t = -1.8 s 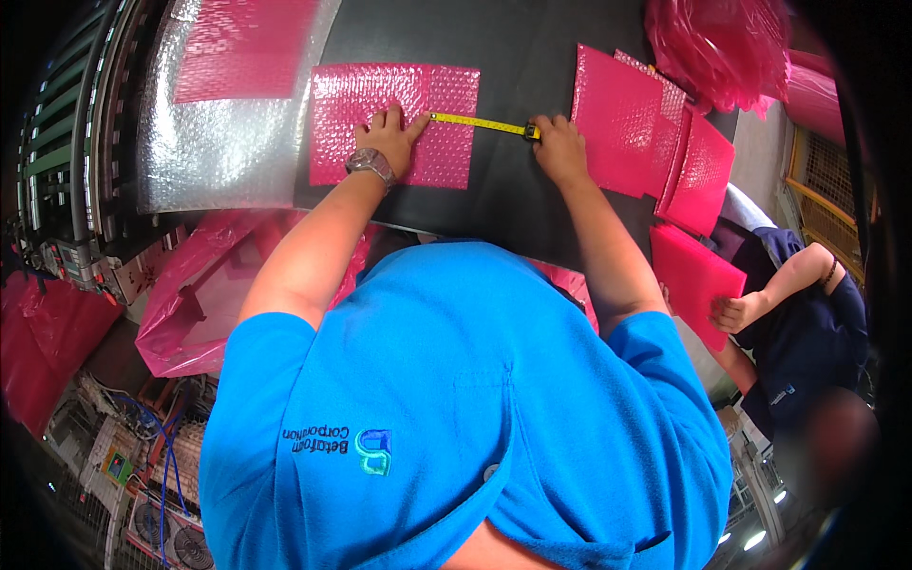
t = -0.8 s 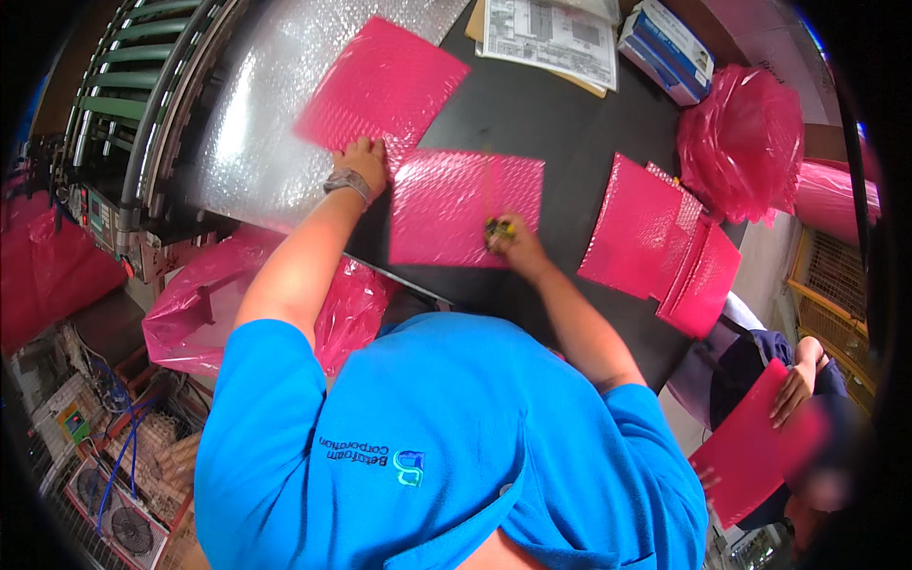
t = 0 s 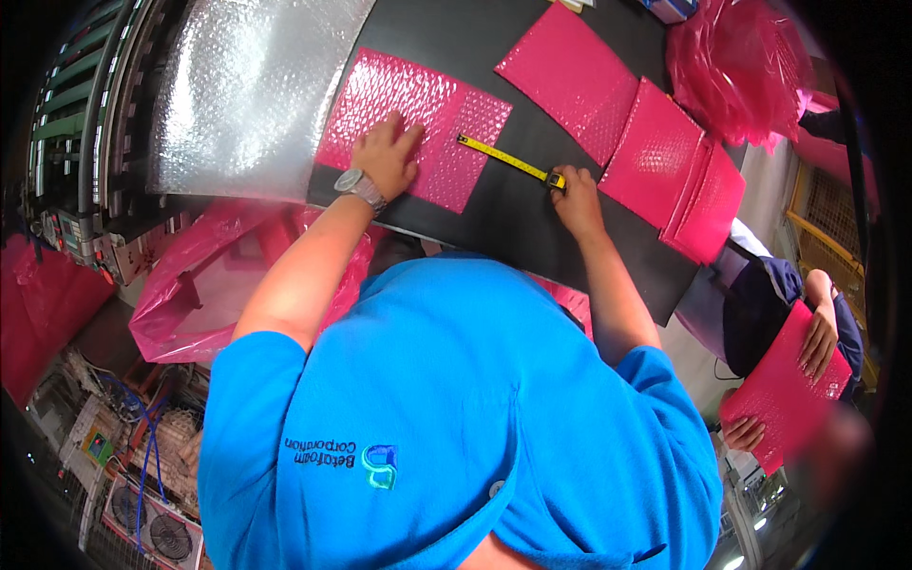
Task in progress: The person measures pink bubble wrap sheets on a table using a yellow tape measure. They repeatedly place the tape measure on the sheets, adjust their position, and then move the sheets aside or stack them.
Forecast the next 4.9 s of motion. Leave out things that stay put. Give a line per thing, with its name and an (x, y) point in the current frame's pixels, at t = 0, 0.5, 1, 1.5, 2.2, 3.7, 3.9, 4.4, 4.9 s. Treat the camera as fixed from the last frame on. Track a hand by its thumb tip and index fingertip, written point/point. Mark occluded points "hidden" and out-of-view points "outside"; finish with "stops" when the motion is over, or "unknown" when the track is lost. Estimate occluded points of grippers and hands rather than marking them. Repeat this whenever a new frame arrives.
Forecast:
yellow tape measure: (556, 181) (547, 171) (549, 164) (550, 163) (584, 198) stops
pink bubble wrap sheet: (567, 80) (567, 80) (567, 80) (567, 80) (569, 68) (462, 102) (549, 64) (463, 128) (462, 134)
pink bubble wrap sheet: (413, 130) (416, 133) (415, 132) (415, 132) (410, 167) (443, 105) (528, 64) (455, 133) (444, 151)
pink bubble wrap sheet: hidden hidden (316, 10) (316, 10) (316, 10) (316, 10) (333, 12) (361, 144) (416, 177)
left hand: (409, 165)/(413, 125) (428, 171)/(442, 134) (430, 172)/(442, 139) (428, 172)/(443, 139) (373, 154)/(360, 116) (350, 106)/(329, 90) (370, 92)/(358, 59) (361, 126)/(339, 115) (368, 180)/(359, 144)
right hand: (556, 191)/(557, 170) (551, 184)/(550, 164) (553, 174)/(550, 156) (554, 168)/(549, 153) (544, 121)/(562, 94) (524, 126)/(520, 113) (572, 117)/(564, 107) (499, 169)/(495, 163) (496, 188)/(502, 160)

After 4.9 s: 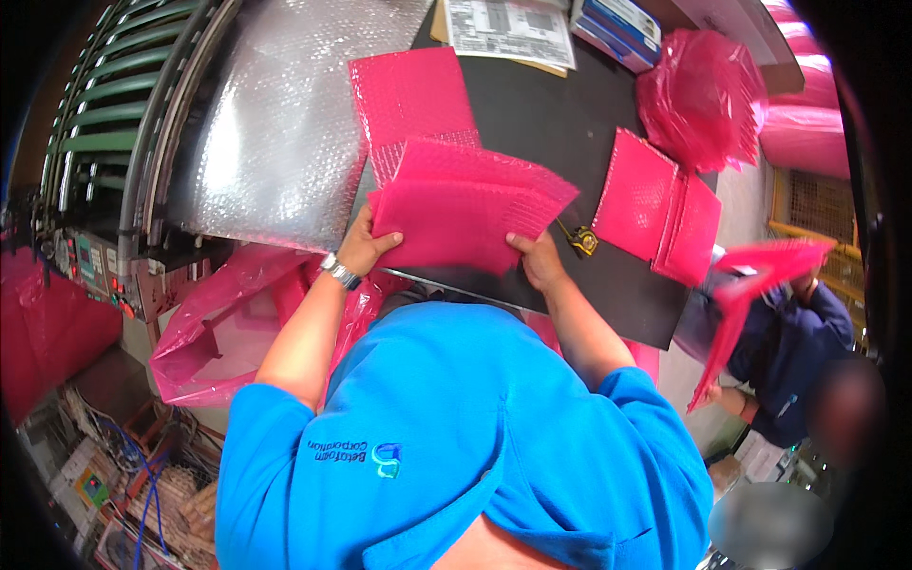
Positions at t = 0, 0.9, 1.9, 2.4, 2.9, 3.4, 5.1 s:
pink bubble wrap sheet: (477, 192) (670, 233) (620, 300) (621, 291) (615, 294) (620, 282) (607, 395)
pink bubble wrap sheet: (467, 207) (663, 237) (610, 300) (611, 289) (604, 292) (610, 281) (601, 395)
pink bubble wrap sheet: (449, 228) (678, 252) (628, 311) (631, 304) (627, 306) (631, 294) (611, 399)
pink bubble wrap sheet: (413, 104) (473, 128) (475, 132) (483, 129) (506, 140) (503, 164) (503, 164)
pink bubble wrap sheet: hidden hidden hidden (246, 69) (246, 69) (420, 83) (454, 88)
left hand: (398, 235)/(387, 204) (495, 157)/(479, 136) (481, 148)/(477, 131) (443, 163)/(441, 131) (448, 175)/(448, 143) (448, 154)/(447, 128) (443, 170)/(443, 126)
right hand: (508, 238)/(511, 214) (663, 280)/(661, 268) (612, 343)/(612, 335) (610, 336)/(607, 327) (610, 337)/(606, 327) (612, 320)/(607, 311) (582, 404)/(577, 399)

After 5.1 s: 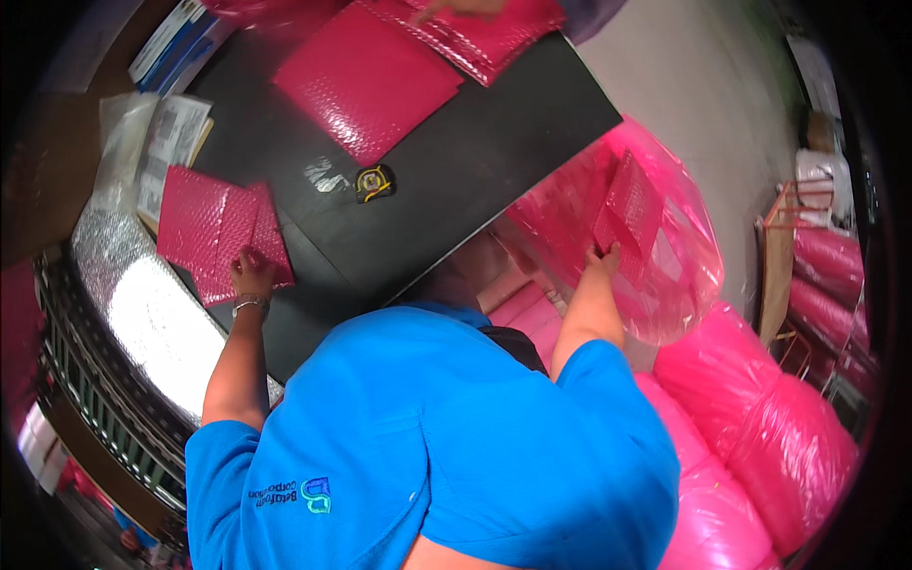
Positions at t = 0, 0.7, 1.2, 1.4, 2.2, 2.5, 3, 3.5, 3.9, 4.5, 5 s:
pink bubble wrap sheet: (262, 239) (262, 239) (262, 239) (262, 239) (262, 239) (262, 239) (262, 239) (262, 239) (262, 239) (258, 251) (254, 260)
pink bubble wrap sheet: (208, 228) (221, 233) (230, 186) (230, 186) (230, 186) (230, 186) (230, 186) (230, 188) (244, 164) (242, 258) (256, 257)
pink bubble wrap sheet: hidden (184, 266) (184, 266) (184, 266) (184, 266) (184, 266) (184, 266) (197, 266) (217, 282) (255, 307) (247, 262)
pink bubble wrap sheet: hidden hidden hidden hidden hidden hidden hidden hidden (155, 362) (190, 259) (228, 257)
stack of pink bubble wrap sheets: (366, 83) (350, 90) (392, 9) outside (405, 14) (379, 56) (404, 39) (262, 140) stops
left hand: (272, 265)/(239, 246) (277, 276)/(257, 263) (312, 175)/(297, 168) (349, 119)/(336, 121) (435, 46)/(428, 51) (434, 72)/(415, 66) (379, 139)/(350, 145) (289, 268)/(270, 253) (274, 282)/(251, 272) (218, 310)/(206, 319) (241, 291)/(235, 298)
right hand: (616, 242)/(610, 240) (398, 89)/(439, 44) (460, 26)/(474, 0) outside (491, 26)/(500, 20) (488, 42)/(492, 33) (489, 37)/(512, 18) (293, 159)/(293, 112) (298, 132)/(297, 112) (276, 196)/(262, 187) (268, 228)/(263, 196)

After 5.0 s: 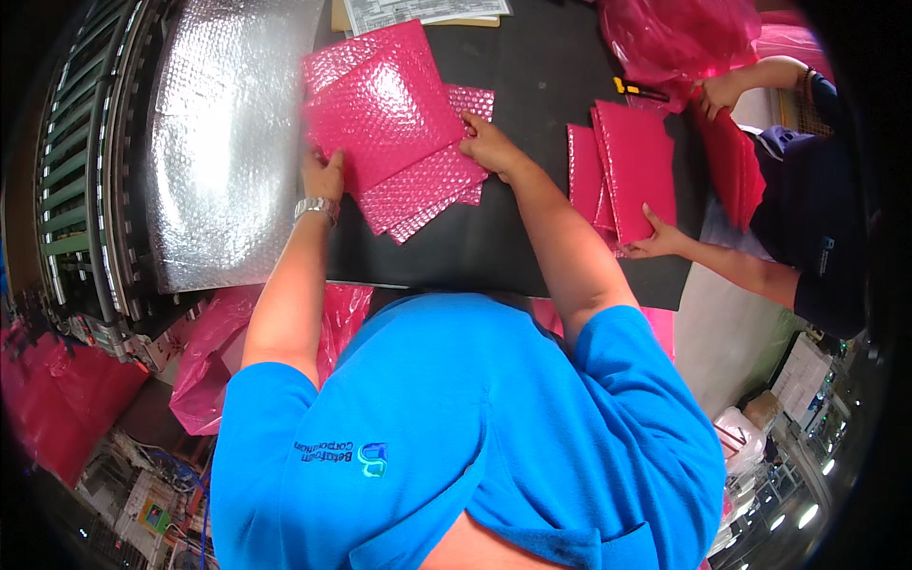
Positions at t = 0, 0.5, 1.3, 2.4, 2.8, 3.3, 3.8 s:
yellow tape measure: hidden hidden hidden (550, 211) (568, 245) (544, 239) (542, 238)
pink bubble wrap sheet: (435, 160) (431, 184) (401, 154) hidden hidden hidden hidden
pink bubble wrap sheet: (413, 150) (408, 150) (393, 128) hidden hidden hidden hidden
pink bubble wrap sheet: (389, 120) (394, 136) (385, 111) (408, 207) (411, 211) (409, 212) hidden
left hand: (345, 152)/(323, 148) (347, 145)/(350, 139) (350, 205)/(316, 168) (373, 231)/(337, 211) (378, 216)/(366, 172) (377, 214)/(366, 169) unknown
right hand: (451, 143)/(461, 112) (433, 118)/(452, 99) (468, 165)/(473, 106) (539, 217)/(560, 197) (566, 252)/(572, 236) (545, 245)/(550, 231) (543, 244)/(550, 229)

